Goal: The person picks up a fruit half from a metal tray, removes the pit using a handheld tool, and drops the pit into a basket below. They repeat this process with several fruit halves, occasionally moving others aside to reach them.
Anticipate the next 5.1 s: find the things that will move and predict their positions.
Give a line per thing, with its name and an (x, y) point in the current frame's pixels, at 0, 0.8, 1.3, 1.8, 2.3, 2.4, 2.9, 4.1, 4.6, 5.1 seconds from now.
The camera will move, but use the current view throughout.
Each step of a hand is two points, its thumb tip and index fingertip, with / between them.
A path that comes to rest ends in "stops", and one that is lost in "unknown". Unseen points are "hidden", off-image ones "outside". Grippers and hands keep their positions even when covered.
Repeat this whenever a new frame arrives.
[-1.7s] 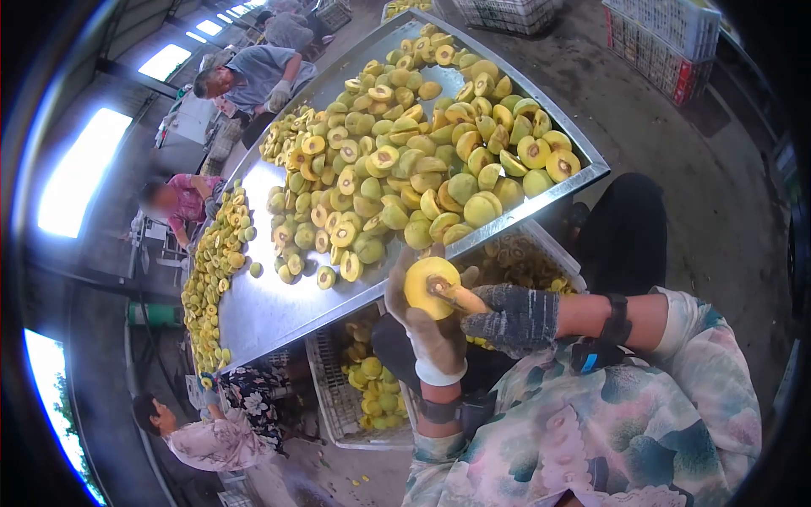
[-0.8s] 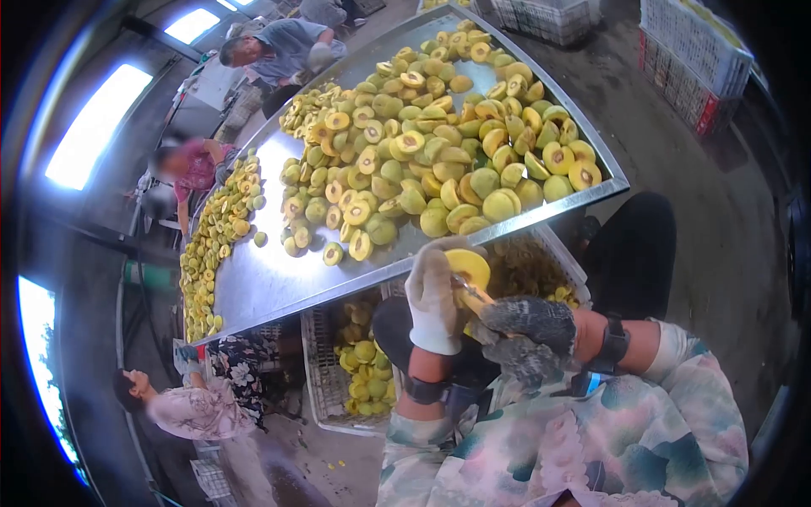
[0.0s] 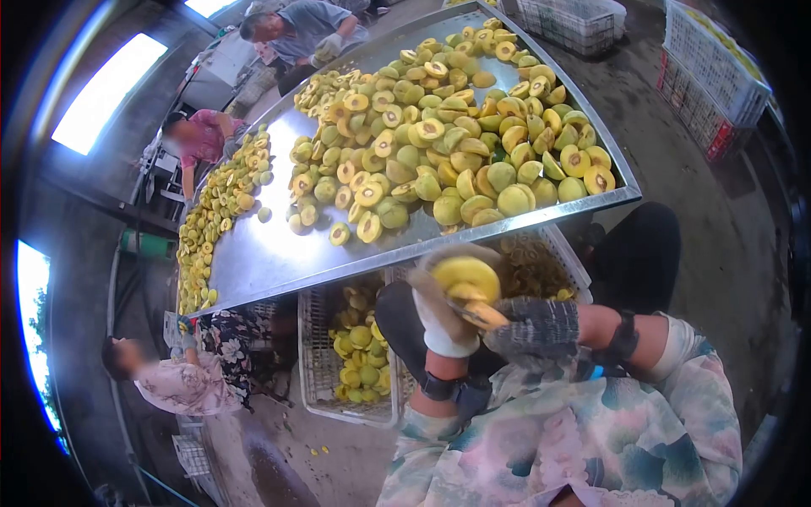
wooden-handled pitting tool: (483, 313) (534, 288) (496, 269) (479, 273) (497, 294) (498, 293) (487, 294) (517, 287) (531, 282) (497, 266)
yellow-green peach half: hidden hidden (426, 240) (455, 259) (469, 281) (467, 280) (464, 273) hidden hidden hidden
yellow-green peach half: hidden hidden hidden hidden hidden hidden hidden hidden (441, 203) (446, 244)
left hand: (406, 273)/(451, 255) (406, 214)/(390, 199) (392, 230)/(420, 221) (411, 243)/(453, 233) (472, 274)/(471, 258) (468, 272)/(467, 258) (444, 266)/(454, 246) (354, 287)/(322, 283) (447, 197)/(427, 194) (408, 238)/(448, 221)
right hand: (496, 332)/(486, 340) (529, 305)/(533, 298) (493, 292)/(488, 288) (478, 298)/(484, 288) (499, 317)/(503, 310) (500, 318)/(499, 314) (481, 316)/(483, 321) (514, 307)/(520, 301) (525, 298)/(532, 289) (496, 294)/(497, 278)

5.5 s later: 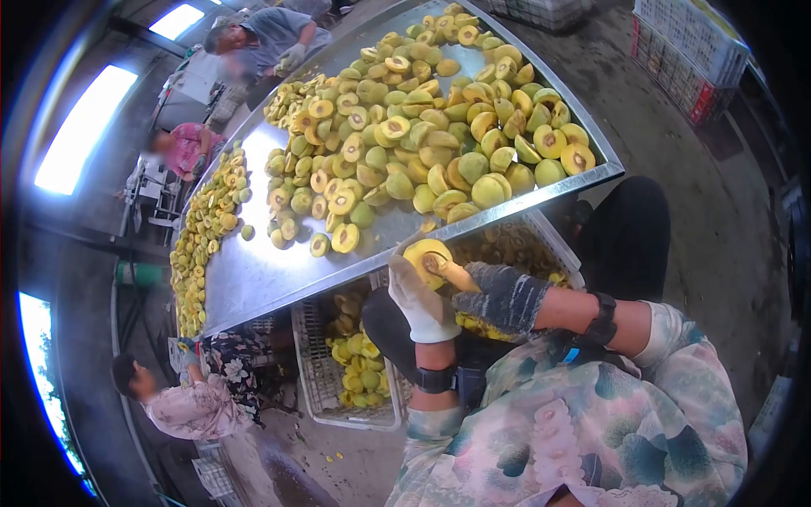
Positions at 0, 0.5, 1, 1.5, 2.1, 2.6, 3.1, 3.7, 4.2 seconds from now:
wooden-handled pitting tool: (456, 275) (472, 296) (508, 305) (518, 283) (467, 261) (453, 279) (476, 296) (475, 298) (467, 304)
yellow-green peach half: (427, 262) (445, 281) (358, 318) hidden hidden hidden hidden hidden hidden
yellow-green peach half: (399, 186) (399, 186) (399, 186) (397, 176) (408, 240) (426, 264) (453, 280) (467, 273) (421, 287)
left hand: (387, 260)/(417, 238) (403, 263)/(434, 254) (331, 299)/(340, 291) (409, 186)/(383, 167) (375, 239)/(396, 215) (378, 265)/(414, 235) (410, 254)/(455, 251) (433, 250)/(475, 252) (375, 288)/(409, 270)
right hand: (457, 304)/(463, 287) (473, 320)/(472, 329) (515, 323)/(513, 313) (515, 301)/(521, 293) (462, 291)/(464, 286) (448, 307)/(452, 302) (475, 324)/(473, 321) (487, 313)/(484, 331) (473, 327)/(467, 309)

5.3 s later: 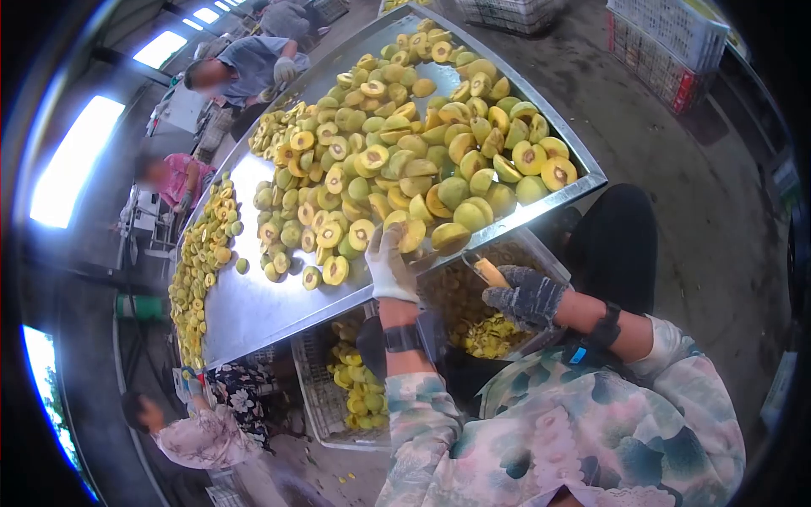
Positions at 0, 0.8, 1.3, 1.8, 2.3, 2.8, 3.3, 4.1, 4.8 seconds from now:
wooden-handled pitting tool: (489, 273) (456, 295) (470, 318) (506, 301) (475, 276) (460, 296) (459, 323) (505, 299) (451, 295)
yellow-green peach half: (405, 232) (431, 275) (365, 311) hidden hidden hidden hidden hidden hidden
yellow-green peach half: (450, 236) (450, 236) (450, 236) (436, 233) (411, 255) (432, 288) (445, 299) hidden hidden
yellow-green peach half: (404, 230) (404, 230) (404, 230) (404, 230) (404, 230) (404, 230) (404, 230) (407, 222) (413, 286)
left hand: (399, 226)/(403, 222) (394, 270)/(418, 253) (335, 309)/(355, 298) (438, 239)/(413, 229) (402, 247)/(410, 234) (388, 277)/(426, 255) (405, 274)/(449, 268) (418, 232)/(393, 217) (380, 276)/(413, 260)
right hand: (483, 299)/(486, 295) (454, 326)/(454, 307) (485, 334)/(487, 343) (505, 324)/(510, 317) (472, 306)/(475, 304) (457, 324)/(459, 313) (482, 332)/(476, 353) (518, 328)/(502, 315) (449, 323)/(446, 317)

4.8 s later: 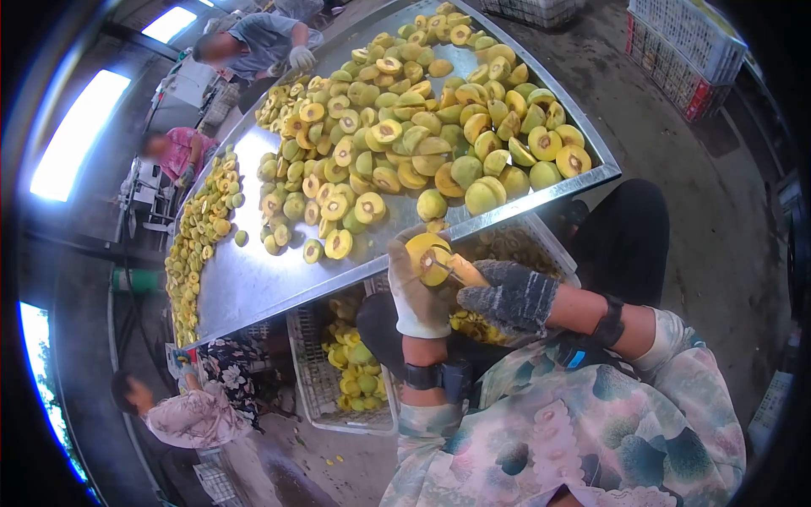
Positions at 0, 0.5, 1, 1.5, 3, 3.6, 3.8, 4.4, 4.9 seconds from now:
wooden-handled pitting tool: (464, 271) (471, 282) (474, 292) (481, 275) (485, 291) (471, 297) (469, 310) (503, 295) (520, 272)
yellow-green peach half: (428, 257) (438, 269) (441, 276) (432, 259) (463, 265) (452, 274) (457, 284) hidden hidden
yellow-green peach half: (432, 204) (432, 204) (432, 204) (432, 204) (432, 204) (432, 204) (432, 204) (432, 204) (406, 200)
left hand: (392, 247)/(426, 233) (394, 258)/(441, 241) (404, 277)/(434, 244) (398, 264)/(420, 223) (432, 240)/(454, 234) (414, 261)/(441, 244) (419, 268)/(452, 256) (357, 269)/(322, 251) (399, 197)/(402, 186)
right hand: (460, 300)/(457, 295) (466, 314)/(462, 312) (468, 321)/(461, 312) (475, 306)/(470, 308) (486, 319)/(482, 328) (496, 312)/(479, 327) (486, 327)/(468, 341) (516, 328)/(506, 310) (521, 304)/(514, 291)

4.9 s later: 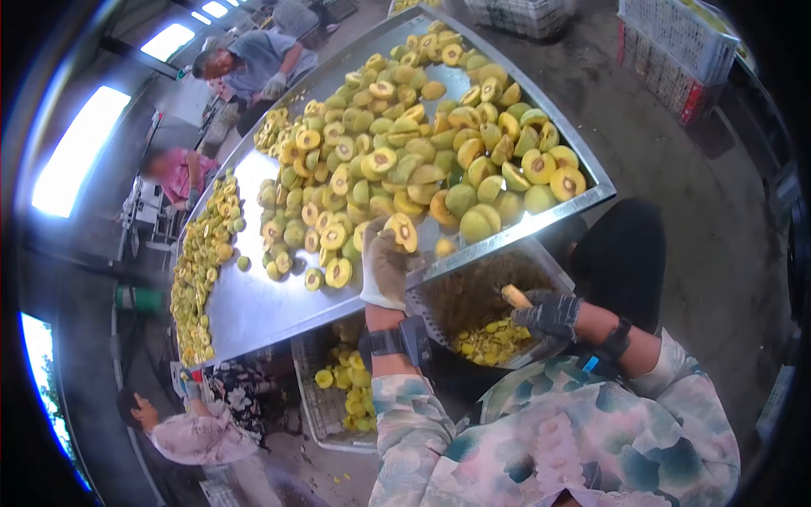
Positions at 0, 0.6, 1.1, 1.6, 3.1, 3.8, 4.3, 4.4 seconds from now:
wooden-handled pitting tool: (516, 298) (469, 300) (471, 324) (472, 336) (484, 281) (478, 282) (474, 312) (475, 312)
yellow-green peach half: (400, 233) (426, 287) (444, 308) (454, 315) hidden hidden hidden hidden
yellow-green peach half: (367, 239) (367, 239) (367, 239) (367, 239) (385, 243) (442, 289) (447, 293) (448, 295)
left hand: (394, 230)/(397, 218) (383, 277)/(423, 253) (413, 297)/(439, 277) (428, 293)/(454, 282) (391, 245)/(375, 234) (425, 284)/(425, 276) (417, 293)/(421, 286) (420, 295)/(424, 284)
right hand: (517, 329)/(510, 316) (461, 328)/(456, 324) (471, 355)/(474, 360) (482, 350)/(479, 366) (482, 304)/(482, 307) (468, 318)/(463, 292) (465, 341)/(460, 330) (467, 343)/(462, 336)

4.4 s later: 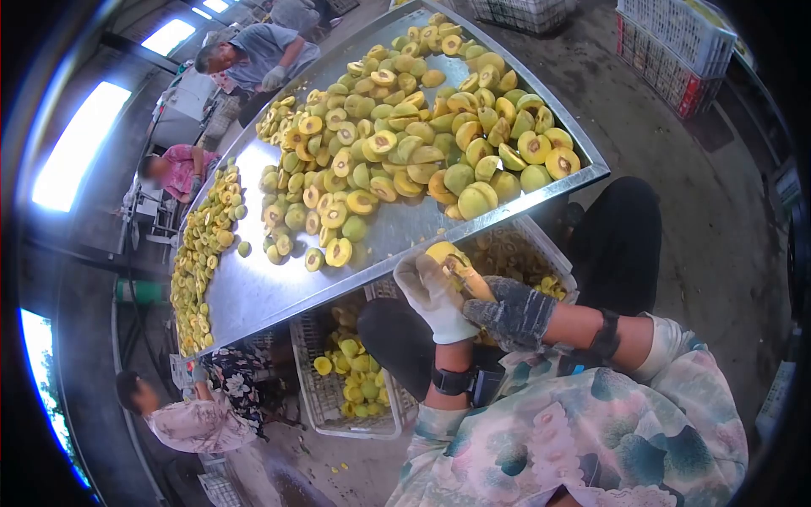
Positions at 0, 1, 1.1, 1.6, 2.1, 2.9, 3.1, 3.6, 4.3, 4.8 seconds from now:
wooden-handled pitting tool: (473, 281) (477, 288) (472, 290) (499, 306) (508, 286) (442, 273) (445, 279) (455, 300) (511, 304) (507, 289)
yellow-green peach half: (446, 262) (459, 264) (456, 263) (383, 301) hidden hidden hidden hidden hidden hidden
yellow-green peach half: (338, 252) (338, 252) (338, 252) (338, 252) (334, 251) (397, 262) (411, 271) (435, 279) hidden hidden
left hand: (418, 262)/(422, 254) (429, 250)/(449, 237) (421, 251)/(445, 237) (360, 292)/(369, 282) (337, 259)/(314, 259) (366, 257)/(386, 234) (371, 261)/(401, 241) (400, 261)/(429, 255) (319, 317)/(305, 312) (373, 224)/(349, 215)
right hand: (465, 312)/(461, 306) (488, 301)/(494, 321) (481, 307)/(487, 328) (502, 322)/(505, 324) (503, 308)/(508, 306) (440, 294)/(440, 299) (441, 299)/(442, 304) (456, 318)/(455, 322) (513, 321)/(519, 311) (503, 304)/(506, 295)

